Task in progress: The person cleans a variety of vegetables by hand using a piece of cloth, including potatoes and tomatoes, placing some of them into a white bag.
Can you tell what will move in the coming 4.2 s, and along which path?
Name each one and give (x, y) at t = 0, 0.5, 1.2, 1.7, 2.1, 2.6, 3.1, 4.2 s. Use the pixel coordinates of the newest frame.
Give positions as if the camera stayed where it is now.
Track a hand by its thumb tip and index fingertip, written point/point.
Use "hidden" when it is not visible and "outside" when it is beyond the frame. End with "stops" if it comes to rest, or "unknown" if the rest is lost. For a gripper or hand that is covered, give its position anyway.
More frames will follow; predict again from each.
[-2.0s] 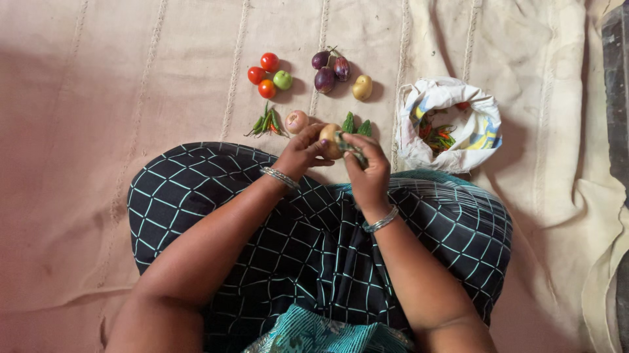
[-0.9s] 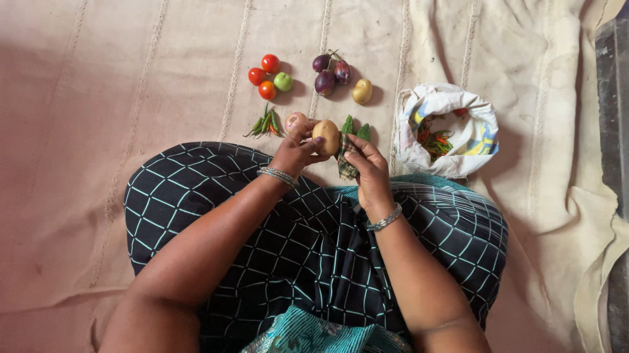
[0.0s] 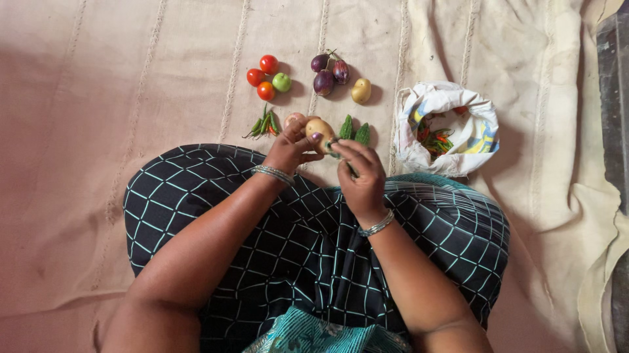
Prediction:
green checked cloth: (337, 152) (344, 160) (327, 156) (343, 150) (349, 155) (331, 152) (341, 160) (351, 150)
left hand: (318, 135)/(320, 120) (316, 133)/(315, 121) (306, 123)/(304, 117) (312, 127)/(316, 124) (313, 129)/(312, 122) (309, 127)/(307, 116) (312, 130)/(310, 112) (321, 143)/(328, 130)
right hand: (342, 159)/(336, 145) (345, 155)/(344, 138) (334, 165)/(327, 151) (346, 157)/(342, 143) (348, 156)/(347, 141) (337, 164)/(330, 150) (338, 157)/(337, 141) (350, 153)/(350, 136)

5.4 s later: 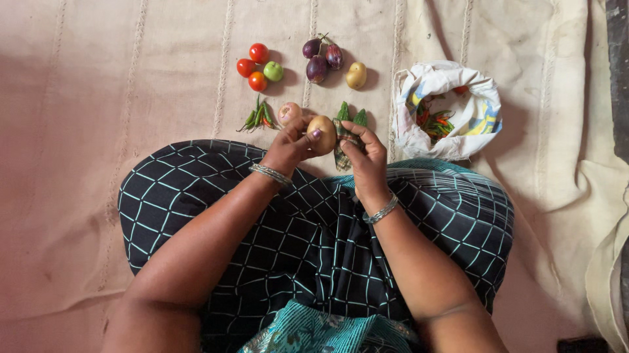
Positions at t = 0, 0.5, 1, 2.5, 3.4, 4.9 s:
large tan potato: (321, 134) (317, 127) (307, 122) (324, 133) (318, 129) (311, 119)
green checked cloth: (343, 147) (326, 143) (327, 146) (344, 153) (347, 142) (343, 145)
left hand: (317, 132)/(320, 120) (308, 124)/(318, 118) (298, 118)/(307, 112) (317, 135)/(323, 119) (320, 139)/(318, 117) (295, 116)/(301, 107)
right hand: (343, 143)/(343, 125) (329, 152)/(324, 137) (324, 152)/(323, 137) (346, 139)/(342, 125) (350, 139)/(346, 128) (339, 144)/(339, 130)

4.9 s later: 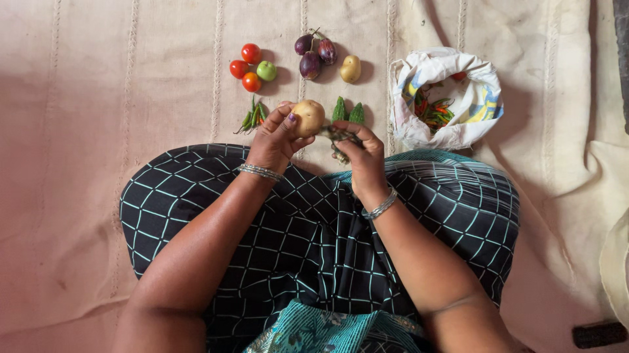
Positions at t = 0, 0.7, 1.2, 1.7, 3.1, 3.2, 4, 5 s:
large tan potato: (308, 118) (309, 128) (322, 139) (315, 124) (321, 136) (318, 134) (303, 130) (363, 89)
green checked cloth: (341, 141) (324, 142) (350, 136) (342, 139) (345, 138) (344, 143) (329, 142) (381, 100)
left hand: (291, 116)/(296, 105) (306, 131)/(305, 121) (316, 149)/(320, 123) (313, 131)/(308, 116) (313, 136)/(317, 118) (310, 136)/(315, 116) (302, 125)/(297, 120) (366, 99)/(351, 85)
right hand: (338, 141)/(336, 126) (330, 145)/(320, 135) (348, 136)/(341, 122) (339, 136)/(337, 121) (338, 135)/(334, 120) (342, 135)/(337, 120) (326, 143)/(322, 127) (374, 104)/(377, 85)

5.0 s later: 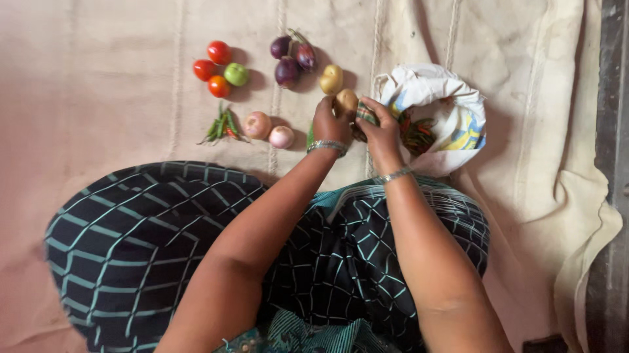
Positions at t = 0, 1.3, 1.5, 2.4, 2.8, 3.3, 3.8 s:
large tan potato: (346, 104) (356, 76) stops
green checked cloth: (365, 118) (368, 81) (369, 82) (398, 112) (453, 113) (457, 107) (489, 110)
white printed bag: (432, 119) (432, 119) (432, 119) (409, 107) (407, 111) (414, 109) (432, 107)
left hand: (348, 113)/(333, 98) (332, 70)/(331, 51) (332, 73)/(332, 49) (375, 111)/(364, 100) (385, 118)/(364, 108) (387, 97)/(381, 96) (390, 95)/(381, 89)
right hand: (357, 121)/(360, 102) (360, 85)/(372, 65) (362, 86)/(373, 65) (400, 117)/(394, 96) (454, 113)/(470, 98) (465, 106)/(469, 99) (497, 107)/(504, 98)

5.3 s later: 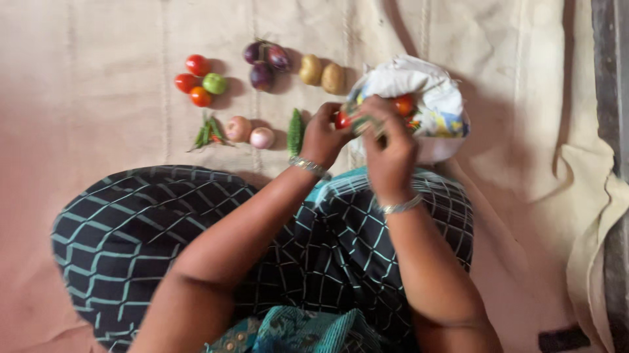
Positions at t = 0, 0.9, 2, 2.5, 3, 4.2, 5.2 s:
green checked cloth: (365, 123) (261, 193) (285, 190) (287, 183) (259, 185) (268, 183) (283, 185)
red-orange tomato: (342, 120) (253, 172) (251, 180) (257, 177) (252, 173) (253, 172) (259, 176)
left hand: (359, 128)/(344, 109) (264, 192)/(247, 154) (261, 201)/(246, 159) (263, 201)/(248, 162) (251, 190)/(246, 164) (234, 176)/(246, 166) (234, 174)/(259, 170)
right hand: (369, 124)/(366, 106) (274, 199)/(252, 196) (283, 188)/(273, 172) (283, 180)/(273, 162) (269, 194)/(252, 180) (275, 190)/(261, 174) (282, 175)/(274, 157)

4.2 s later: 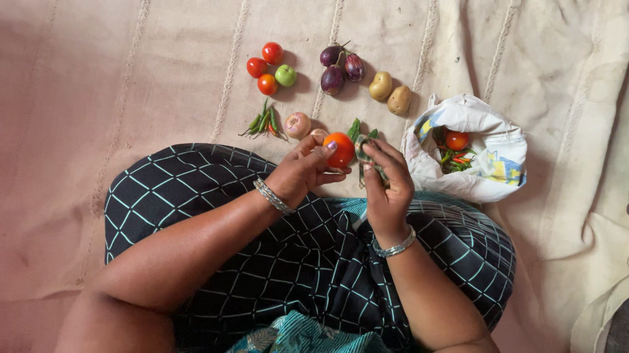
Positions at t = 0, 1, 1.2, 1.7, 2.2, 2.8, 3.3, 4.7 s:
green checked cloth: (367, 157) (368, 166) (367, 163) (374, 158) (345, 171) (365, 167) (368, 168) (353, 164)
left hand: (328, 145)/(334, 142) (328, 144)/(345, 148) (320, 139)/(333, 138) (321, 138)/(335, 139) (326, 146)/(336, 144) (327, 150)/(329, 138) (332, 159)/(346, 134) (340, 168)/(333, 132)
right hand: (369, 165)/(366, 146) (370, 156)/(369, 138) (366, 162)/(368, 138) (389, 158)/(378, 136) (341, 179)/(342, 162) (359, 165)/(361, 143) (370, 164)/(367, 146) (364, 172)/(350, 157)

